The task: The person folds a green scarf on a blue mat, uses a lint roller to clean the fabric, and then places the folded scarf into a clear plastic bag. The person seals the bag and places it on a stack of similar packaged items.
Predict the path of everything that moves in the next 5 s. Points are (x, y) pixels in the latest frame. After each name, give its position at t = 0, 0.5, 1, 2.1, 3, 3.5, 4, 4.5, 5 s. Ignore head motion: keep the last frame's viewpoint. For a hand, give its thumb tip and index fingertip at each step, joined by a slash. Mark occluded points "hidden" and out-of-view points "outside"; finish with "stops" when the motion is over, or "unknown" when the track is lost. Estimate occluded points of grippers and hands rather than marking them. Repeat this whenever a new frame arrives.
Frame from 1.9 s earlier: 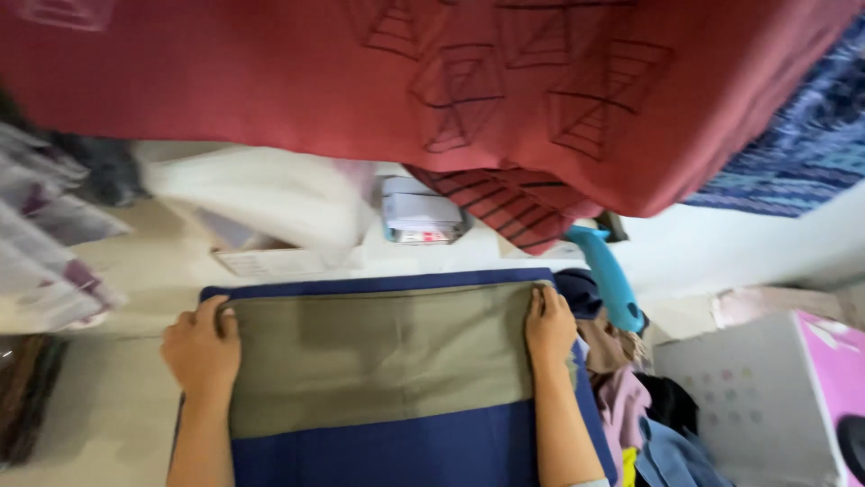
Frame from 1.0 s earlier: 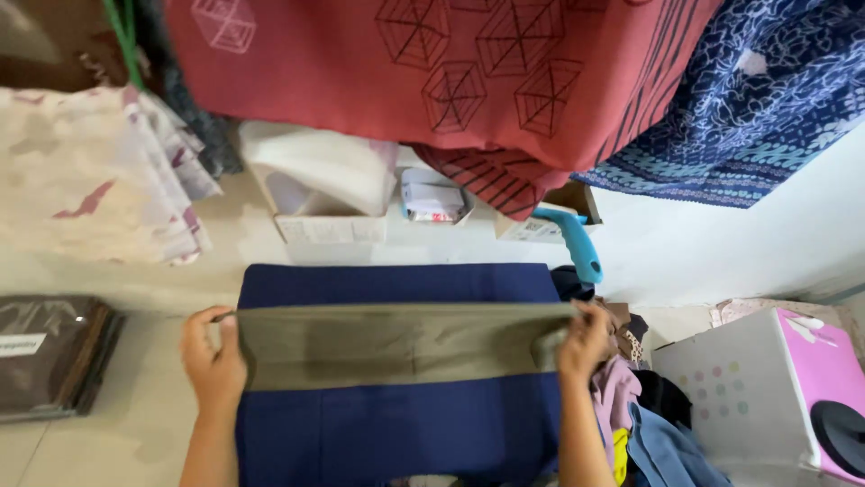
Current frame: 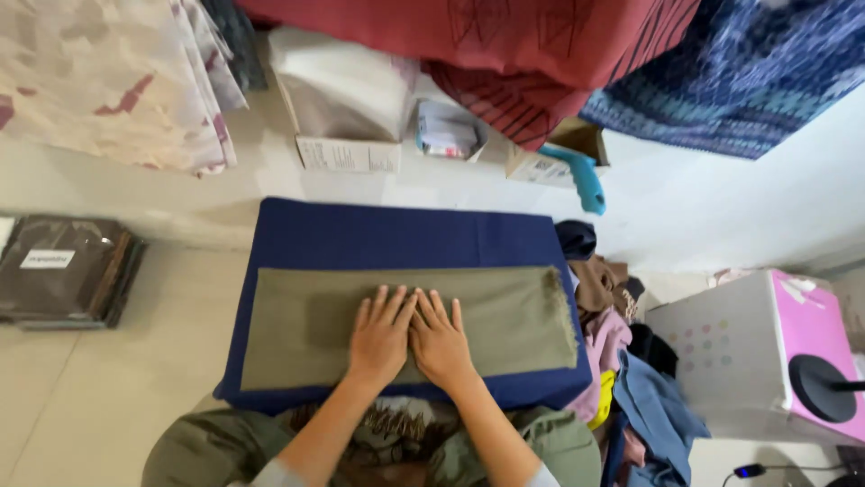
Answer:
olive green scarf: (409, 325) (413, 325) (409, 332) (417, 332) (496, 320) (501, 319) (502, 322) (520, 339) (465, 287)
left hand: (405, 325)/(408, 297) (327, 318)/(309, 289) (327, 316)/(312, 288) (288, 319)/(274, 326) (481, 309)/(476, 289) (478, 332)/(479, 293) (456, 351)/(419, 323) (465, 343)/(458, 329) (438, 225)/(432, 210)
right hand: (417, 329)/(412, 303) (504, 309)/(518, 282) (513, 294)/(520, 270) (418, 396)/(394, 294) (545, 322)/(554, 288) (566, 329)/(572, 297) (426, 278)/(419, 259) (525, 289)/(527, 273) (538, 238)/(538, 215)

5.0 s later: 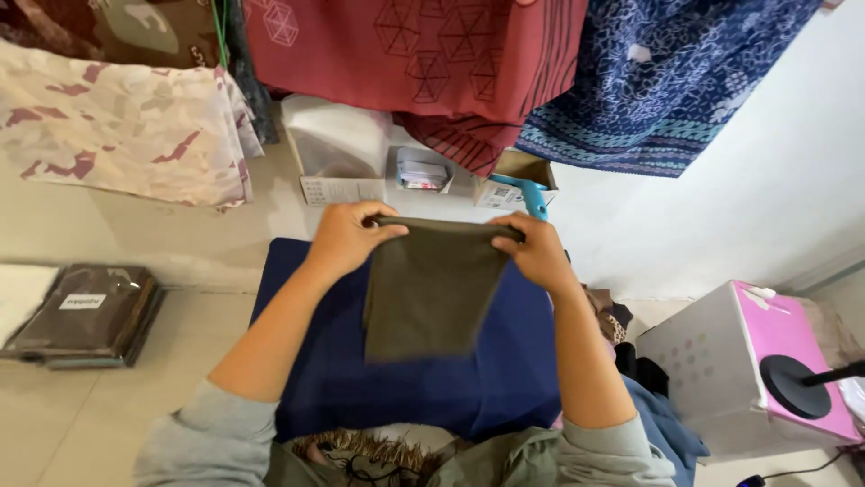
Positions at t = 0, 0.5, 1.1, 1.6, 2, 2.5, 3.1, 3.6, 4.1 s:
olive green scarf: (432, 287) (419, 338) (418, 340) (419, 310) (418, 306) (418, 305) (430, 330) (425, 324) (413, 322)
left hand: (405, 232)/(399, 221) (367, 399)/(379, 395) (382, 406)/(383, 387) (388, 284)/(374, 284) (386, 282)/(370, 289) (394, 281)/(372, 285) (384, 357)/(391, 341) (396, 310)/(381, 325) (396, 307)/(379, 307)
right hand: (493, 244)/(491, 225) (490, 392)/(466, 378) (483, 398)/(438, 378) (457, 288)/(462, 293) (457, 284)/(466, 290) (451, 282)/(462, 291) (478, 352)/(470, 336) (458, 308)/(465, 309) (418, 300)/(418, 291)

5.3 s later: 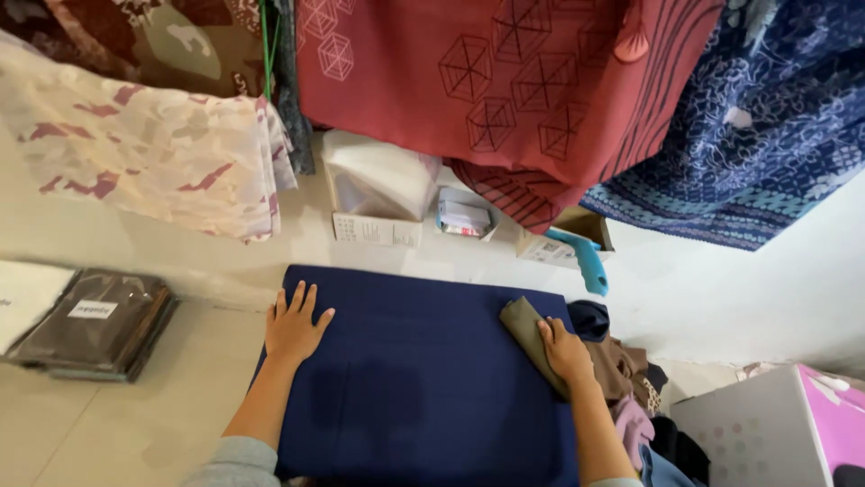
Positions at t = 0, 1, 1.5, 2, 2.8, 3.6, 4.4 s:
olive green scarf: (532, 341) (539, 325) (546, 332) (542, 330) (543, 323) (532, 331) (483, 390)
navy blue cloth-covered board: (419, 379) (417, 370) (423, 344) (416, 344) (417, 359) (421, 387) (421, 387)
left hand: (332, 310)/(313, 289) (302, 281)/(290, 276) (297, 277)/(284, 275) (297, 279)/(283, 278) (300, 276)/(286, 281) (327, 315)/(314, 290) (364, 178)/(358, 164)
right hand: (539, 323)/(546, 323) (552, 306)/(557, 327) (560, 313)/(561, 338) (555, 311)/(560, 322) (555, 302)/(560, 309) (545, 315)/(558, 334) (490, 373)/(504, 384)

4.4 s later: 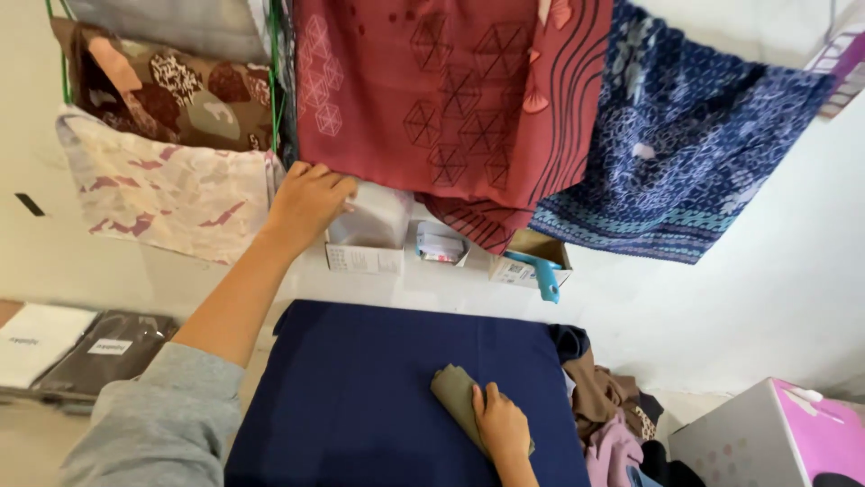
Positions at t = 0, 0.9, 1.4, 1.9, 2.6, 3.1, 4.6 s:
olive green scarf: (468, 406) (470, 401) (473, 422) (512, 440) (492, 424) (480, 406) (466, 436)
clear plastic bag: hidden (366, 282) (347, 402) (354, 416) (364, 422) (347, 401) (346, 401)
left hand: (351, 208)/(346, 196) (369, 265)/(360, 270) (390, 435)/(383, 433) (401, 467)/(397, 450) (376, 419)/(401, 411) (406, 393)/(394, 356) (395, 400)/(397, 391)
right hand: (474, 389)/(488, 400) (477, 388)/(490, 399) (472, 408)/(496, 410) (507, 421)/(532, 423) (491, 412)/(513, 415) (479, 398)/(491, 384) (469, 431)/(454, 408)

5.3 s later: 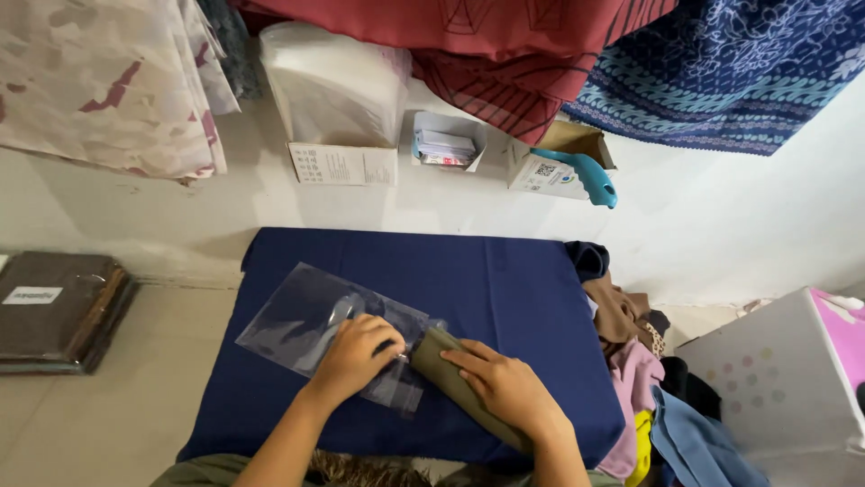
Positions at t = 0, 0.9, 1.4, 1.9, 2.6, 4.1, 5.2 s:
olive green scarf: (462, 383) (459, 385) (459, 352) (466, 344) (469, 371) (411, 320) (376, 320)
clear plastic bag: (338, 335) (384, 323) (411, 304) (402, 317) (405, 337) (403, 323) (396, 329)
left hand: (403, 343)/(400, 351) (423, 357)/(426, 339) (377, 328)/(393, 321) (379, 329)/(396, 329) (404, 338)/(393, 307) (477, 364)/(477, 324) (444, 342)/(437, 308)
right hand: (465, 373)/(441, 354) (451, 377)/(448, 343) (466, 359)/(468, 325) (462, 359)/(470, 314) (491, 457)/(457, 390) (437, 381)/(442, 337) (422, 375)/(412, 358)

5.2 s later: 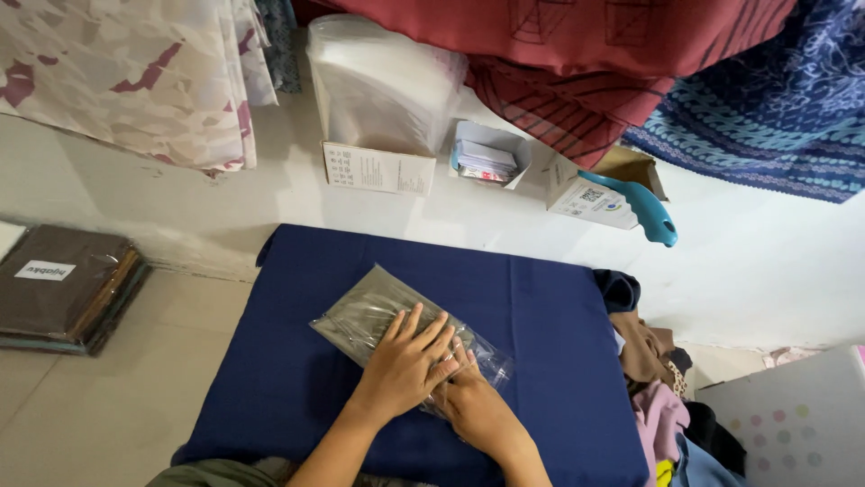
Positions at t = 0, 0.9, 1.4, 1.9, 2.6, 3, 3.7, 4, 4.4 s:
olive green scarf: (388, 331) (404, 353) (402, 356) (393, 352) (403, 350) (423, 354) stops
clear plastic bag: (408, 344) (419, 358) (418, 360) (413, 357) (421, 353) (443, 359) stops
left hand: (459, 364)/(453, 326) (401, 338)/(378, 304) (401, 349)/(388, 307) (373, 314)/(367, 289) (373, 313)/(367, 297) (376, 357)/(373, 341) (427, 363)/(417, 319) (414, 349)/(409, 302) (364, 329)/(359, 280)
right hand: (431, 395)/(422, 375) (492, 378)/(507, 348) (482, 394)/(489, 361) (479, 384)/(484, 357) (492, 360)/(494, 335) (576, 383)/(562, 369) (523, 366)/(517, 357) (506, 299)/(501, 283) (496, 176)/(493, 175)

